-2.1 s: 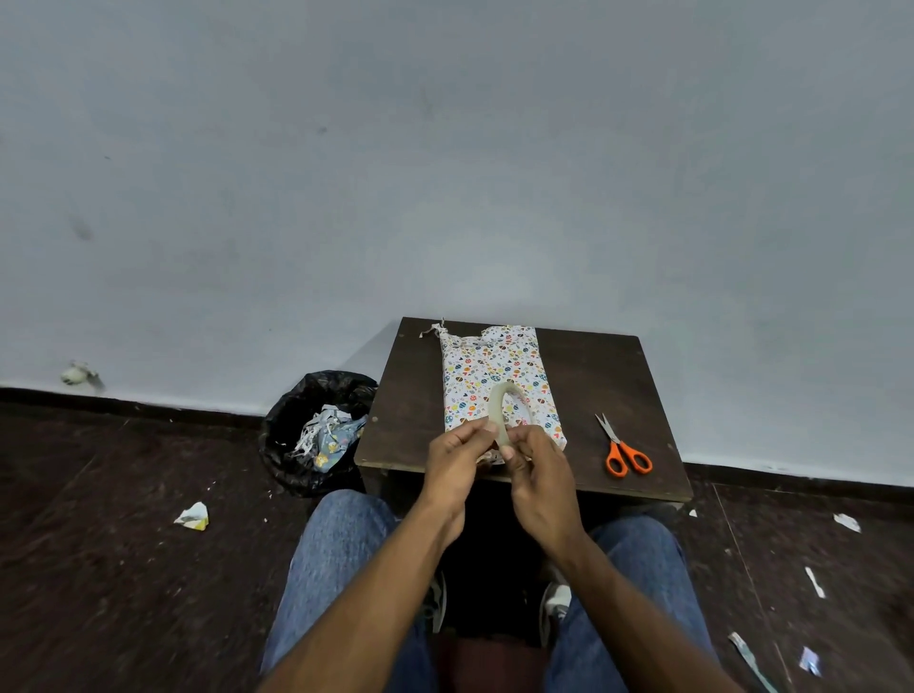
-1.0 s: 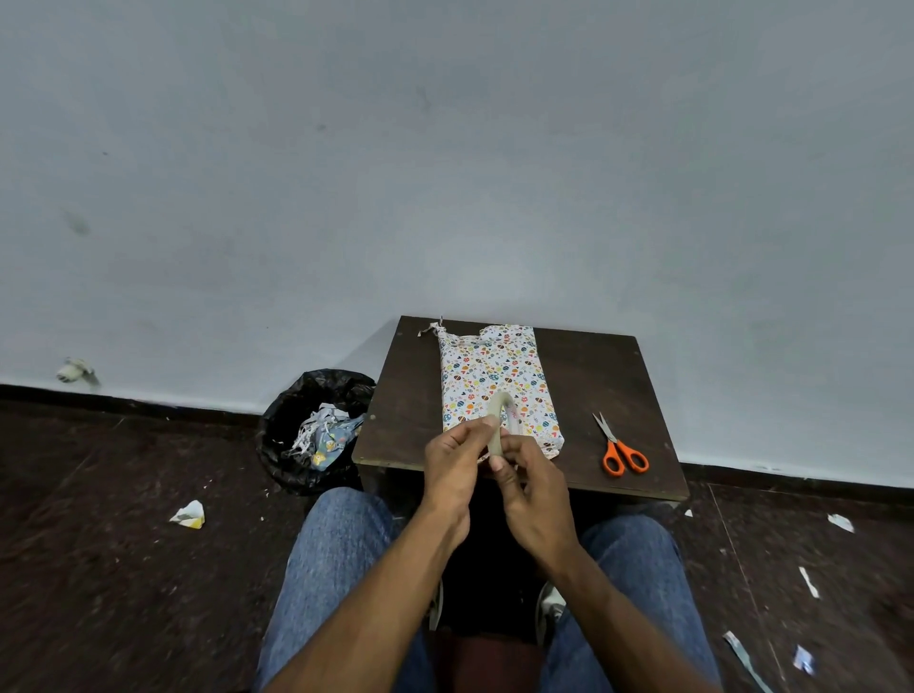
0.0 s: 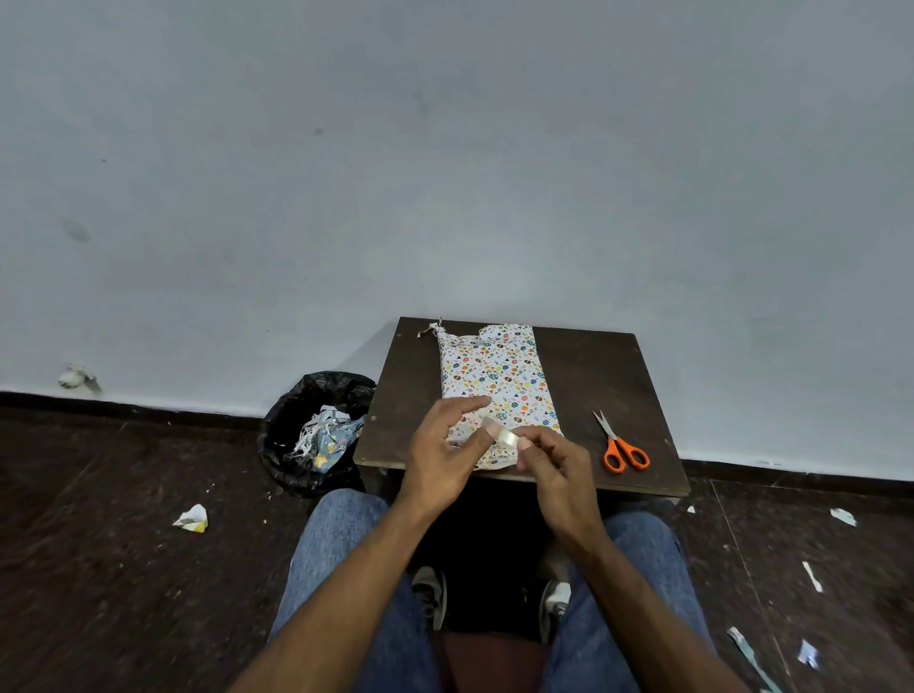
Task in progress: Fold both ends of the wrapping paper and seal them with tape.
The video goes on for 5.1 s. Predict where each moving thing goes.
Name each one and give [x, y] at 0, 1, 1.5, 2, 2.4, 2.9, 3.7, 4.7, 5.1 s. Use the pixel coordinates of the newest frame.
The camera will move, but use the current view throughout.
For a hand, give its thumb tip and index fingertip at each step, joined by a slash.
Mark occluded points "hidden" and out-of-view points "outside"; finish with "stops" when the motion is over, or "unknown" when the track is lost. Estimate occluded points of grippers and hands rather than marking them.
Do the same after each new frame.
roll of clear tape: [506, 440] [519, 463] [522, 464] [521, 472] [522, 477] [536, 466] [524, 450] [521, 467] [526, 470]
left hand: [497, 423]/[491, 406] [493, 421]/[498, 428] [495, 430]/[496, 429] [491, 433]/[491, 439] [482, 437]/[493, 431] [465, 391]/[470, 386] [495, 432]/[501, 440] [494, 416]/[504, 409] [514, 427]/[516, 423]
right hand: [515, 439]/[505, 441] [527, 420]/[530, 445] [531, 422]/[534, 447] [527, 427]/[528, 449] [512, 430]/[525, 463] [530, 430]/[530, 451] [507, 448]/[513, 443] [510, 440]/[512, 435] [512, 439]/[511, 436]

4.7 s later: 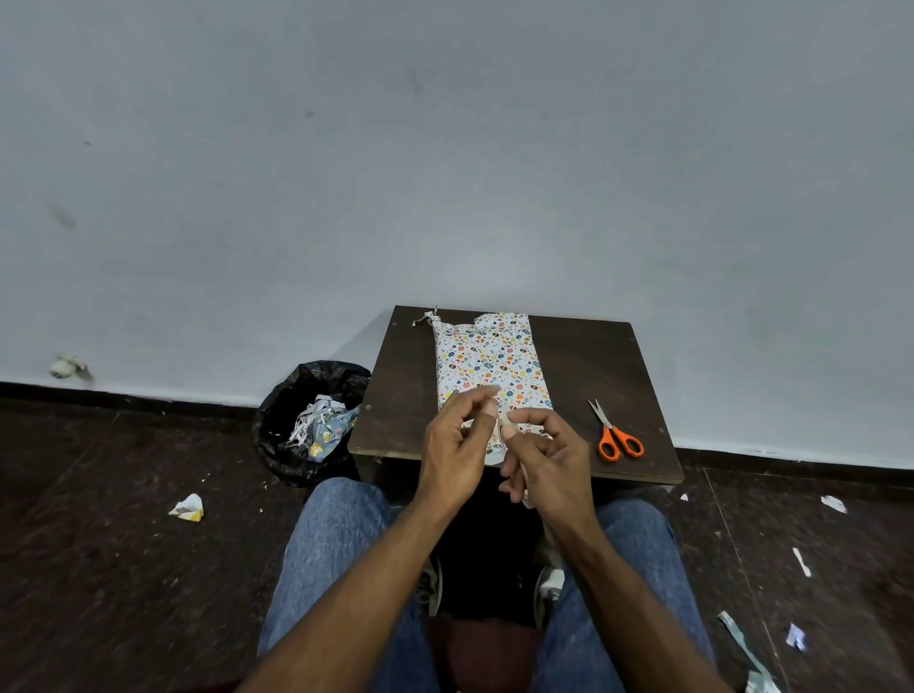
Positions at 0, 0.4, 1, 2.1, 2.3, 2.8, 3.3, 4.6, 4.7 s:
roll of clear tape: [516, 454] [520, 458] [517, 452] [504, 459] [489, 450] [490, 455] [479, 456] [485, 468] [487, 467]
orange-handled scissors: [613, 433] [613, 433] [613, 433] [613, 433] [613, 433] [609, 430] [604, 444] [535, 444] [538, 443]
left hand: [489, 404]/[499, 397] [509, 415]/[511, 411] [512, 411]/[517, 418] [510, 428]/[505, 377] [502, 420]/[499, 375] [497, 412]/[505, 377] [485, 406]/[494, 374] [493, 418]/[500, 378] [491, 418]/[496, 376]
right hand: [505, 427]/[507, 423] [507, 427]/[506, 424] [509, 426]/[510, 418] [509, 457]/[513, 413] [546, 440]/[541, 421] [606, 446]/[631, 457] [600, 450]/[615, 464] [531, 466]/[577, 458] [534, 464]/[581, 455]

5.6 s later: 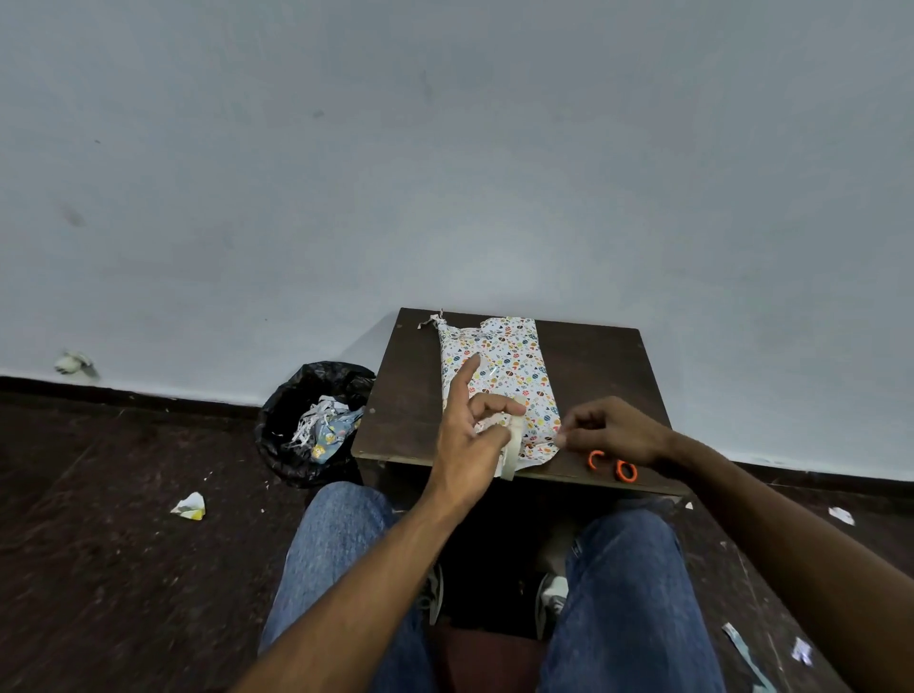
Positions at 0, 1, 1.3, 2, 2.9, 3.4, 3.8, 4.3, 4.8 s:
roll of clear tape: [510, 446] [526, 400] [524, 398] [602, 410] stops
piece of clear tape: [473, 360] [430, 359] [446, 362] [476, 389] [490, 401] [517, 421] [529, 416] [534, 415] [516, 420]
left hand: [498, 434]/[481, 360] [492, 392]/[431, 354] [492, 397]/[452, 359] [497, 425]/[485, 388] [495, 441]/[489, 395] [452, 463]/[474, 441] [486, 461]/[480, 456] [482, 415]/[473, 427] [479, 414]/[475, 413]
right hand: [553, 442]/[564, 450] [486, 415]/[515, 435] [490, 428]/[517, 437] [596, 433]/[594, 421] [494, 407]/[494, 413] [523, 415]/[520, 421] [535, 409]/[533, 414] [545, 408]/[540, 414] [521, 426]/[515, 431]

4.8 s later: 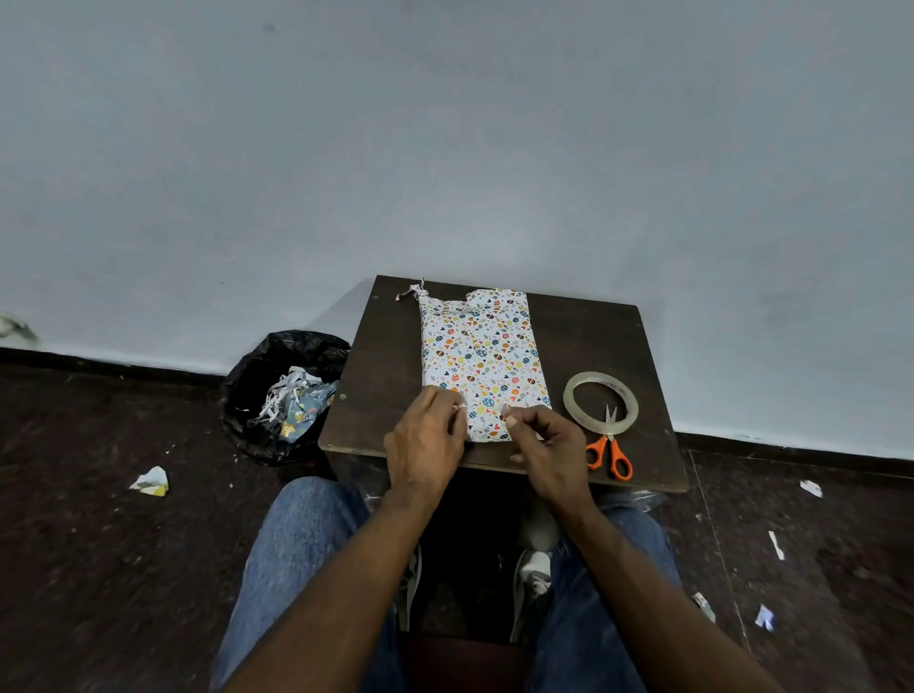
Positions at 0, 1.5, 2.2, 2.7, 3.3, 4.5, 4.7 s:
roll of clear tape: [600, 403] [600, 403] [600, 403] [600, 403] [596, 399] [512, 411] [515, 425]
left hand: [463, 405]/[458, 404] [486, 487]/[492, 420] [485, 487]/[491, 420] [484, 488]/[492, 421] [485, 486]/[493, 420] [481, 427]/[483, 437] [478, 439]/[482, 450]
right hand: [510, 420]/[503, 427] [518, 400]/[521, 418] [511, 398]/[522, 421] [510, 410]/[528, 431] [580, 405]/[585, 403] [490, 449]/[496, 442] [494, 460]/[499, 452]

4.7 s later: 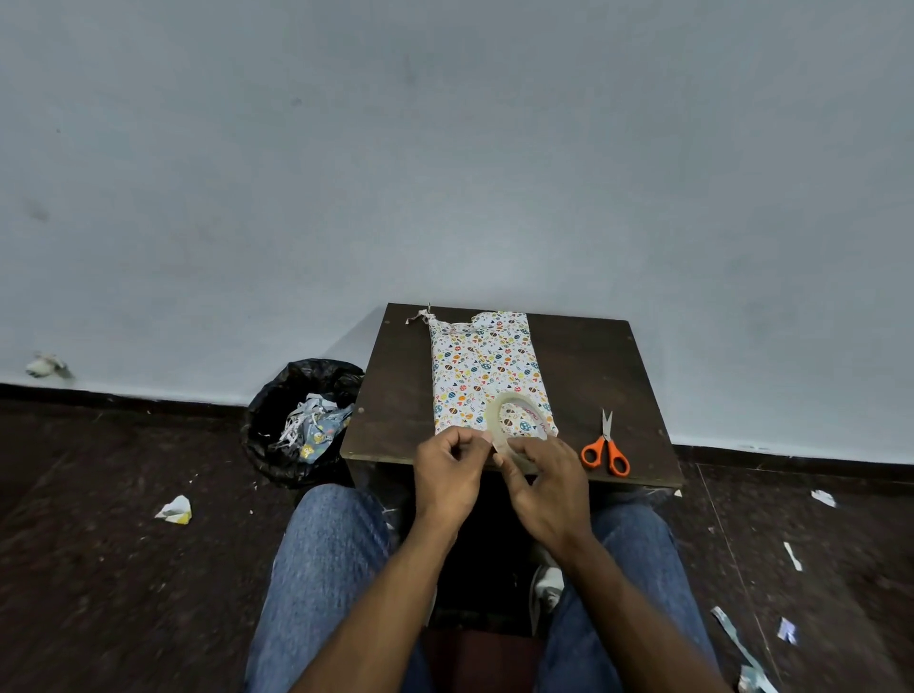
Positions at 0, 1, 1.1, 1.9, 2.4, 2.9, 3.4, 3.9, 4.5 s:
roll of clear tape: [518, 426] [507, 452] [509, 454] [507, 453] [504, 454] [508, 461] [504, 468] stops
orange-handled scissors: [606, 444] [606, 444] [606, 444] [606, 444] [606, 444] [606, 444] [606, 444] [605, 443] [574, 412]
left hand: [485, 438]/[489, 448] [482, 422]/[488, 407] [493, 432]/[498, 419] [498, 423]/[500, 424] [494, 419]/[497, 416] [512, 439]/[503, 406] [504, 436]/[504, 398] [496, 442]/[508, 403] [497, 434]/[505, 396]
right hand: [500, 454]/[504, 450] [500, 446]/[503, 431] [501, 444]/[503, 430] [499, 438]/[504, 428] [508, 446]/[504, 430] [509, 453]/[509, 427] [526, 449]/[527, 425] [590, 450]/[625, 459] [581, 428]/[594, 440]

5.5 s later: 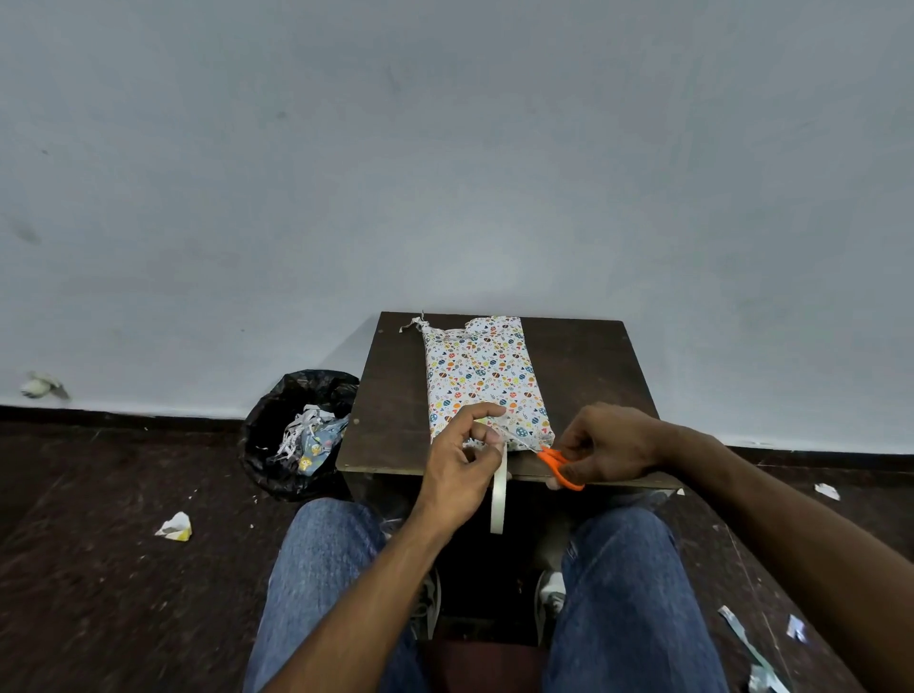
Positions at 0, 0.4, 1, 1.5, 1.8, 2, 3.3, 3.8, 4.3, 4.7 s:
roll of clear tape: [498, 489] [497, 491] [507, 485] [531, 429] [533, 418] [522, 414] [575, 407] stops
orange-handled scissors: [546, 456] [588, 435] [609, 438] stops
piece of clear tape: hidden [496, 411] [500, 408] [464, 392] [457, 383] [457, 382] [471, 405] [479, 422] [475, 426] hidden
left hand: [496, 444]/[507, 411] [492, 446]/[502, 410] [504, 449]/[508, 407] [501, 439]/[471, 389] [508, 424]/[461, 379] [504, 420]/[462, 376] [484, 448]/[473, 401] [457, 455]/[459, 412] [462, 475]/[470, 426] [462, 479]/[468, 428]
right hand: [549, 476]/[590, 463] [579, 452]/[632, 458] [555, 448]/[567, 457] [500, 451]/[538, 469] [504, 439]/[538, 461] [497, 442]/[523, 454] [473, 400]/[475, 411] [491, 425]/[495, 432] [477, 427]/[484, 429] [473, 424]/[477, 430]

